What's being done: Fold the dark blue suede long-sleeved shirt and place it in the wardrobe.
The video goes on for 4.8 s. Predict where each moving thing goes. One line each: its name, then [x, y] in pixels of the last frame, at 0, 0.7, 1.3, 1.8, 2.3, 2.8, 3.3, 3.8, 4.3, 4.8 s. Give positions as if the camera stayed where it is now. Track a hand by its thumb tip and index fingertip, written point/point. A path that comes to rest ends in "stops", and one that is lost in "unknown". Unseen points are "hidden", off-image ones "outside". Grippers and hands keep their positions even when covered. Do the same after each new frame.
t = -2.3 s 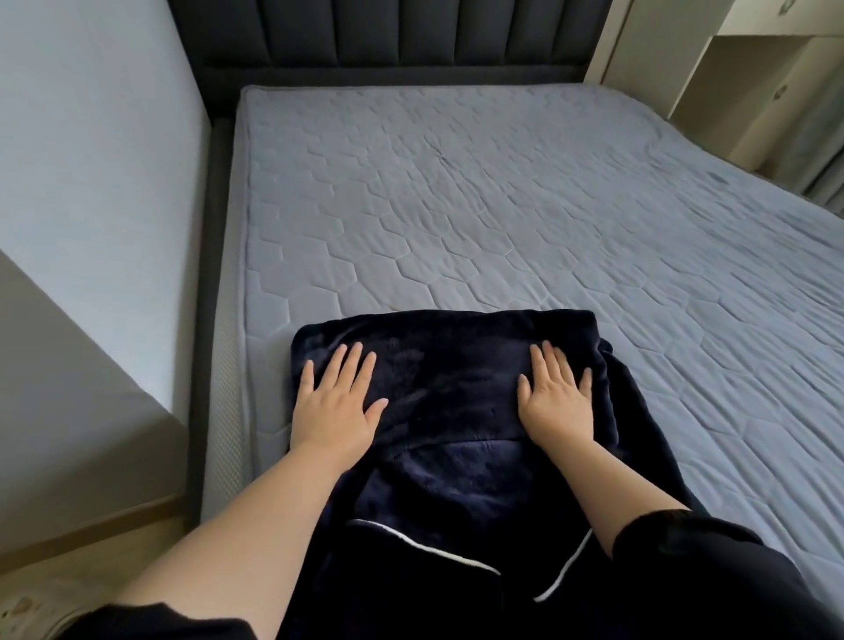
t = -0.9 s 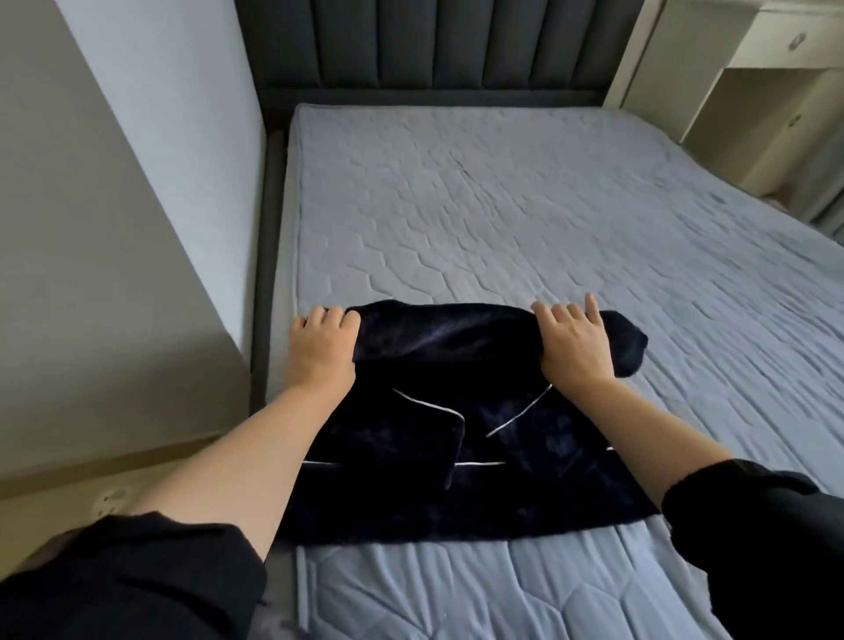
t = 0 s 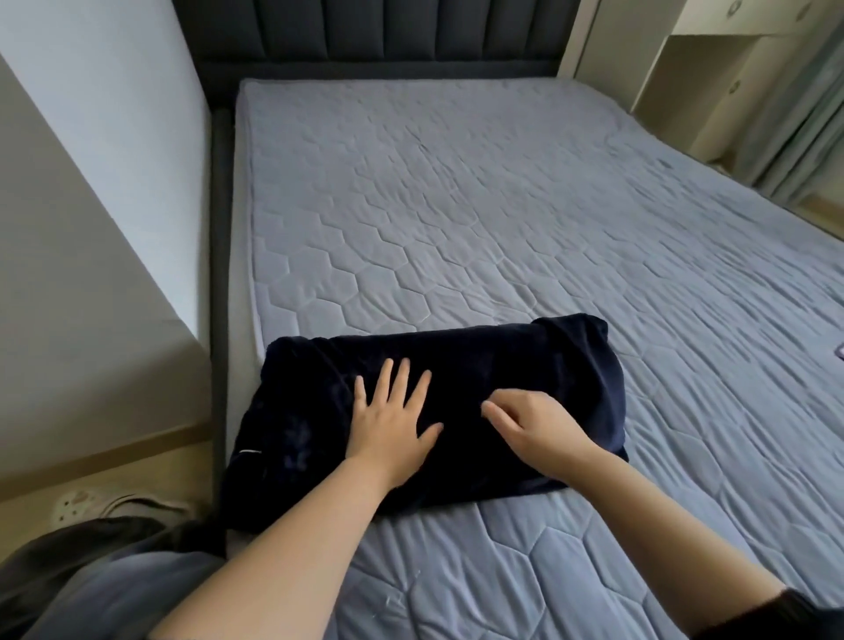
dark blue suede shirt: [429, 416] [435, 425] [452, 413] [453, 415] [444, 408] [382, 385] [406, 385] [425, 385] [458, 388] [459, 394]
left hand: [440, 419]/[423, 365] [425, 414]/[418, 368] [288, 341]/[279, 376] [290, 362]/[264, 385] [309, 355]/[314, 362] [258, 304]/[280, 308] [368, 342]/[374, 325] [405, 367]/[427, 327] [457, 394]/[440, 336] [474, 388]/[446, 336]
right hand: [482, 401]/[488, 422] [552, 370]/[568, 359] [402, 371]/[415, 337] [412, 368]/[423, 338] [416, 342]/[428, 320] [345, 343]/[320, 356] [452, 332]/[443, 331] [456, 382]/[456, 347] [533, 373]/[531, 339] [512, 348]/[516, 358]

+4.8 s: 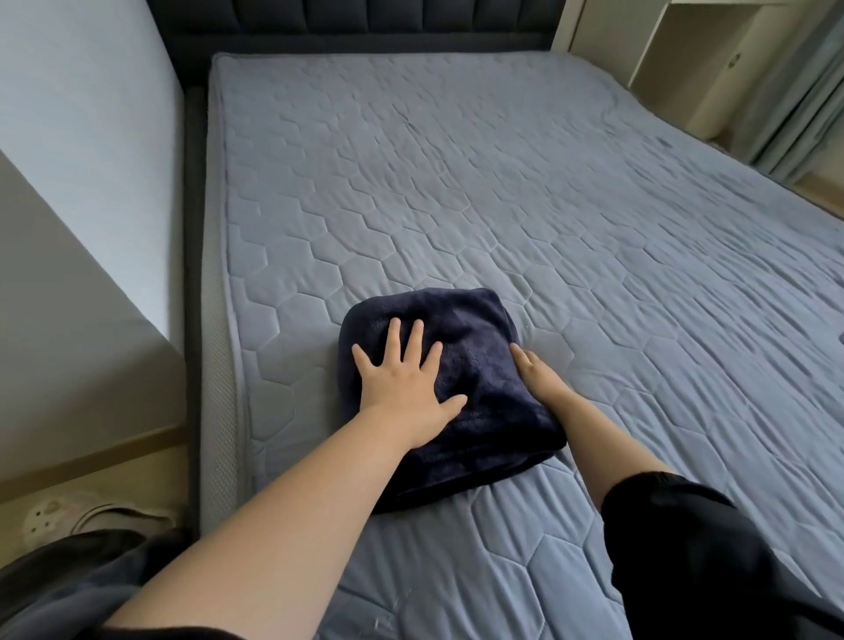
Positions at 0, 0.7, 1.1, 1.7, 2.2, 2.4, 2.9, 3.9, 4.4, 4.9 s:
dark blue suede shirt: [451, 393] [453, 389] [400, 370] outside hidden hidden hidden hidden hidden hidden
left hand: [467, 390]/[436, 333] [497, 433]/[476, 346] [420, 393]/[383, 300] outside unknown
right hand: [507, 344]/[511, 352] [497, 375]/[496, 374] [433, 326]/[439, 329] outside unknown

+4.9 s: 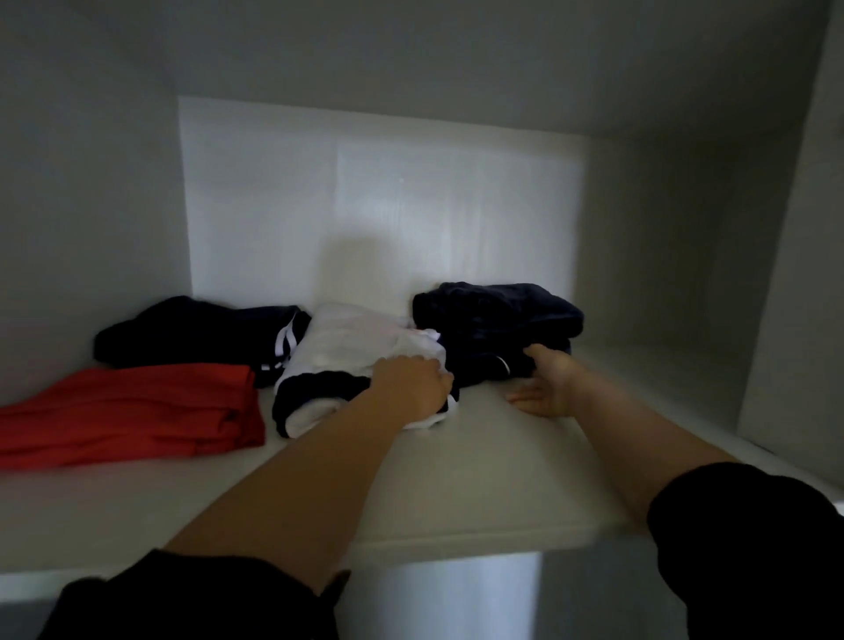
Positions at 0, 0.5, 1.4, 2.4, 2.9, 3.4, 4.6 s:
white wardrobe door with black knob: outside outside outside outside outside outside [148, 522]
left hand: [445, 376]/[436, 372] outside unknown
right hand: [519, 350]/[518, 367] outside unknown

